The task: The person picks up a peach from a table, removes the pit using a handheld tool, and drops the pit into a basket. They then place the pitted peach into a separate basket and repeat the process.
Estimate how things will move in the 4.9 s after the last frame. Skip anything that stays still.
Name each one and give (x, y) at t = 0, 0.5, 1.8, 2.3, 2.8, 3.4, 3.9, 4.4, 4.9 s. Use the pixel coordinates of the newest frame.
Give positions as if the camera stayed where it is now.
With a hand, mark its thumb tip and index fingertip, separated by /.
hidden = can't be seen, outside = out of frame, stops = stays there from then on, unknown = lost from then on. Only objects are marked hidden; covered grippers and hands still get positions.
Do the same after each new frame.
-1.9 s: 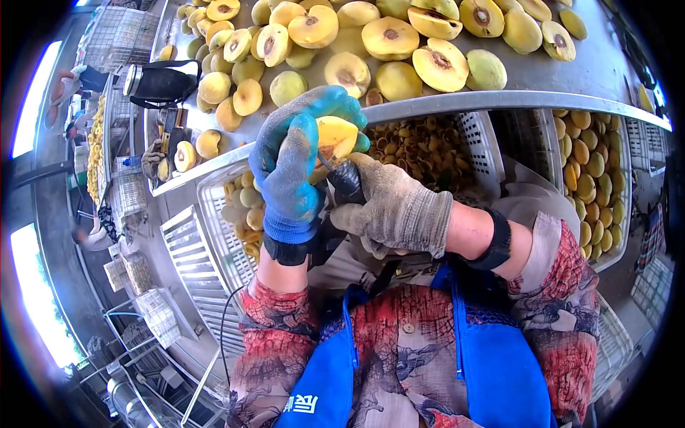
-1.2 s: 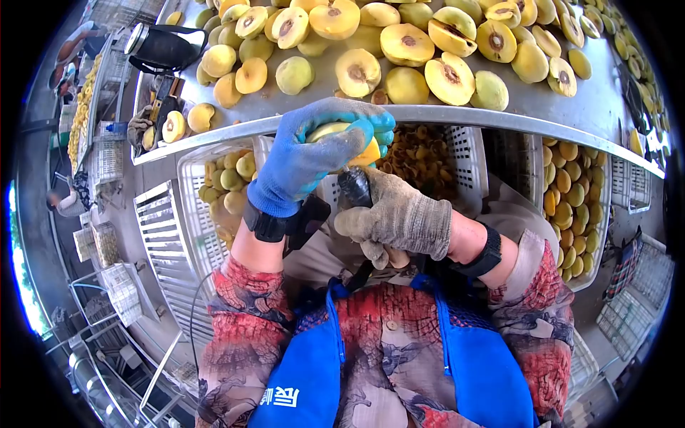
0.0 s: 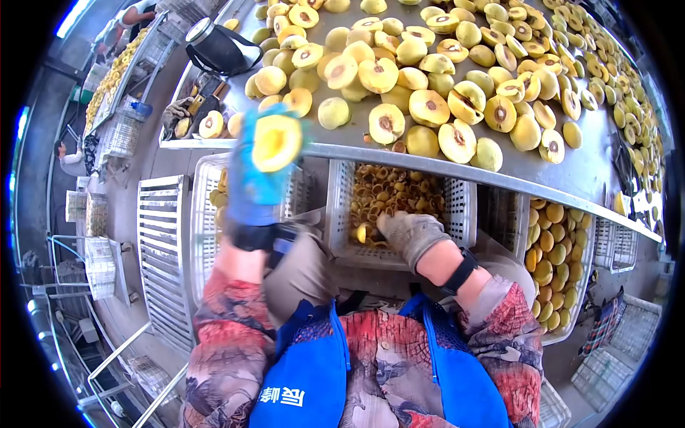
black-handled pitting tool: hidden hidden (381, 173) (373, 176) (372, 199) (373, 210) (372, 215) (378, 224) (394, 204)
greenish-yellow peach half: (334, 112) (337, 109) (374, 153) (368, 157) (376, 169) (385, 180) (380, 177) (379, 184) (335, 147)
peach pit with yellow flesh: hidden hidden (384, 150) (376, 158) (371, 175) hidden hidden hidden (366, 216)
left hand: (246, 117)/(279, 109) (350, 122)/(336, 100) (357, 122)/(382, 111) (356, 128)/(381, 119) (375, 137)/(396, 143) (391, 158)/(404, 162) (393, 167)/(404, 166) (395, 176)/(414, 177) (310, 108)/(352, 112)
right hand: (391, 229)/(391, 221) (406, 217)/(403, 212) (375, 185)/(390, 171) (366, 190)/(378, 177) (360, 219)/(371, 194) (359, 236)/(363, 218) (357, 240)/(362, 213) (372, 257)/(370, 258) (392, 222)/(392, 212)

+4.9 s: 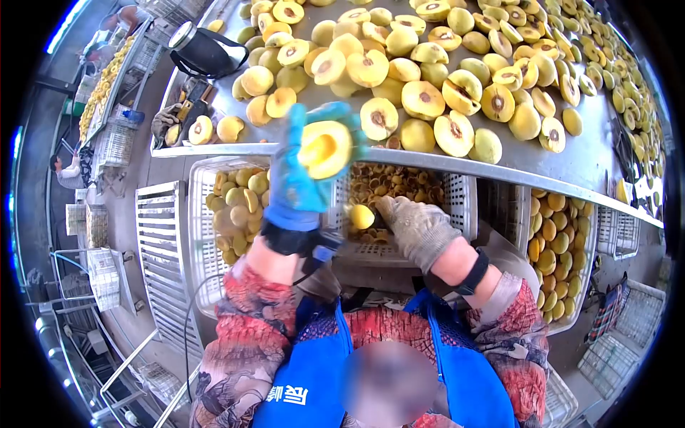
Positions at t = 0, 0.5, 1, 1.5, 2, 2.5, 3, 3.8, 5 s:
black-handled pitting tool: (389, 207) (403, 187) (414, 171) (389, 173) (372, 160) (363, 172) (373, 180) (375, 181) (376, 212)
yellow peach half: (378, 118) (378, 118) (382, 132) (348, 126) (347, 150) (353, 161) (374, 168) (376, 165) (381, 176)
left hand: (294, 110)/(339, 111) (372, 132)/(386, 93) (380, 140)/(385, 114) (333, 100)/(361, 99) (312, 111)/(355, 108) (347, 134)/(362, 131) (365, 135)/(382, 143) (371, 130)/(385, 140) (401, 175)/(405, 170)
right hand: (389, 222)/(388, 212) (402, 223)/(401, 222) (392, 190)/(411, 161) (368, 193)/(393, 151) (360, 177)/(378, 159) (361, 187)/(373, 168) (374, 194)/(377, 186) (366, 200)/(378, 171) (362, 238)/(367, 212)

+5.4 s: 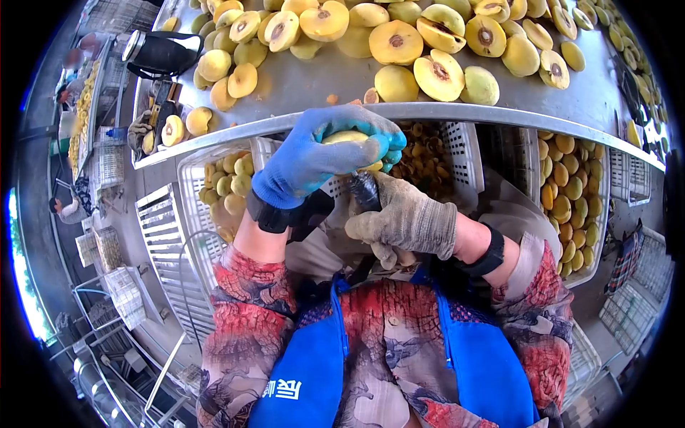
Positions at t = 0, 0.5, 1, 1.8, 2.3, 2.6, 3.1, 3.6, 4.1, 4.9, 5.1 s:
black-handled pitting tool: (363, 190) (371, 178) (365, 178) (359, 178) (395, 96) (404, 80) (390, 92) (366, 107) (386, 118) (372, 118) (371, 118)
yellow peach half: (353, 149) (363, 128) hidden hidden hidden hidden hidden hidden hidden hidden hidden
yellow peach half: (281, 31) (281, 31) (281, 31) (304, 63) (313, 70) (354, 81) (342, 93) (321, 101) (325, 103) (314, 105) (311, 107)
left hand: (381, 144)/(390, 135) (336, 82)/(392, 88) (216, 146)/(212, 135) (301, 67)/(295, 39) (306, 77)/(298, 47) (339, 76)/(337, 52) (304, 58)/(351, 37) (306, 50)/(359, 45) (268, 71)/(326, 60) (257, 80)/(305, 61) (260, 80)/(304, 65)
right hand: (350, 229)/(352, 212) (352, 218)/(359, 207) (415, 185)/(416, 184) (352, 200)/(359, 171) (352, 115)/(366, 94) (363, 98)/(360, 84) (354, 99)/(362, 76) (356, 123)/(367, 99) (354, 141)/(365, 122) (348, 139)/(353, 123) (346, 138)/(353, 125)

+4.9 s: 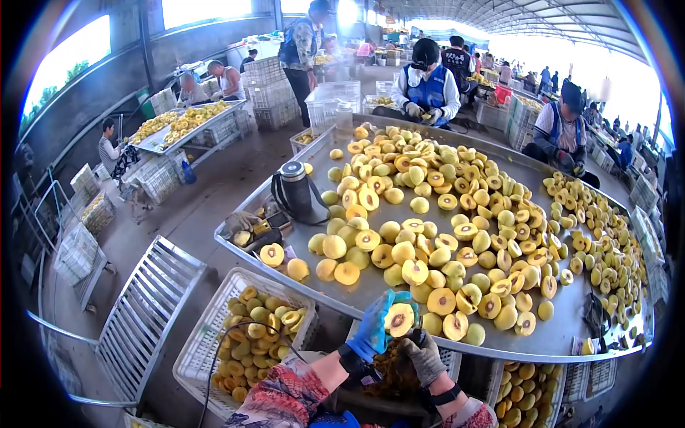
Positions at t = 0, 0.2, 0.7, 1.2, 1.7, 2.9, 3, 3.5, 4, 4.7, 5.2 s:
black-handled pitting tool: (417, 336) (417, 336) (417, 337) (409, 330) (404, 334) (403, 353) (401, 355) (408, 357) (412, 365) (412, 368) (413, 375)
yellow peach half: (399, 319) (399, 320) (398, 319) (407, 317) (414, 323) (419, 333) (419, 334) (420, 336) (420, 342) (421, 346) (416, 350)
left hand: (386, 294)/(407, 297) (388, 296)/(408, 299) (388, 293)/(408, 297) (392, 293)/(413, 298) (401, 303)/(417, 303) (419, 324)/(424, 319) (420, 326)/(423, 320) (428, 334)/(429, 330) (433, 347)/(436, 339) (434, 351)/(435, 343) (430, 359)/(438, 350)
right hand: (401, 341)/(405, 335) (400, 341)/(405, 336) (402, 340)/(405, 335) (400, 339)/(414, 331) (399, 342)/(410, 334) (393, 366)/(394, 352) (390, 365)/(394, 352) (396, 369)/(397, 361) (399, 378)/(398, 374) (399, 381)/(401, 380) (408, 391)/(403, 393)

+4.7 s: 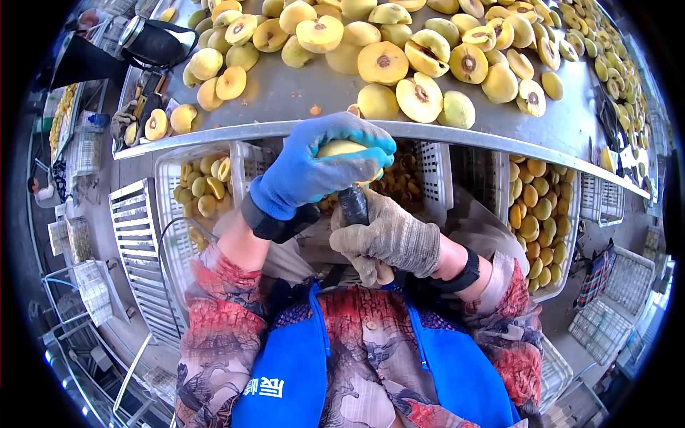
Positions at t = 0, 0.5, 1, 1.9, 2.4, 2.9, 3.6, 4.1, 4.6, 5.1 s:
black-handled pitting tool: (353, 204) (347, 229) (341, 194) (336, 197) (303, 144) (313, 144) (324, 167) (327, 172) (355, 201) (328, 208)
yellow peach half: (350, 158) (336, 173) (339, 146) hidden hidden hidden hidden hidden hidden hidden
orange-yellow peach half: (231, 82) (231, 82) (231, 82) (237, 82) (259, 83) (298, 115) (323, 133) (319, 126) hidden hidden
left hand: (379, 164)/(379, 144) (369, 191)/(386, 162) (312, 103)/(356, 102) (230, 82)/(228, 58) (251, 83)/(253, 61) (269, 86)/(298, 79) (317, 90)/(346, 96) (299, 87)/(339, 91) (176, 157)/(161, 138) (229, 96)/(213, 75)
right hand: (333, 241)/(343, 231) (343, 274)/(342, 270) (324, 221)/(335, 200) (350, 196)/(347, 188) (278, 177)/(300, 134) (307, 165)/(321, 141) (313, 192)/(323, 169) (323, 193)/(327, 163) (369, 200)/(367, 199) (343, 207)/(340, 200)

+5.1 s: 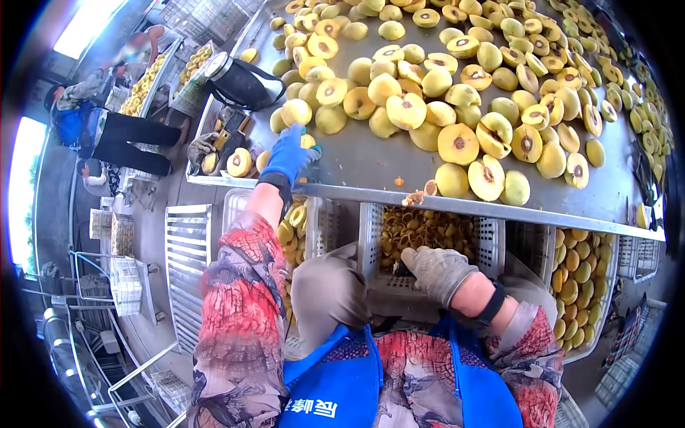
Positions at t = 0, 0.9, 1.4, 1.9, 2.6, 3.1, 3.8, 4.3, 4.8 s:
black-handled pitting tool: (402, 267) (417, 219) (419, 226) (409, 226) (406, 246) (401, 246) (409, 264) (412, 263) (416, 264)
orange-yellow peach half: (304, 142) (409, 202) (428, 213) (426, 214) (414, 219) (414, 218) (419, 241) (421, 235) (428, 234)
peach pit with yellow flesh: hidden (411, 202) (424, 212) (411, 215) hidden hidden hidden hidden hidden
left hand: (316, 153)/(302, 129) (377, 172)/(414, 165) (406, 188)/(426, 171) (406, 191)/(425, 177) (415, 198)/(427, 200) (412, 195)/(424, 198) (424, 225)/(435, 224) (428, 221)/(438, 214) (425, 215)/(444, 212)
right hand: (415, 268)/(413, 262) (409, 236)/(423, 209) (409, 236)/(424, 213) (398, 249)/(412, 218) (384, 266)/(398, 242) (386, 267)/(387, 247) (396, 292)/(402, 287) (398, 290)/(401, 287) (405, 294)/(405, 290)

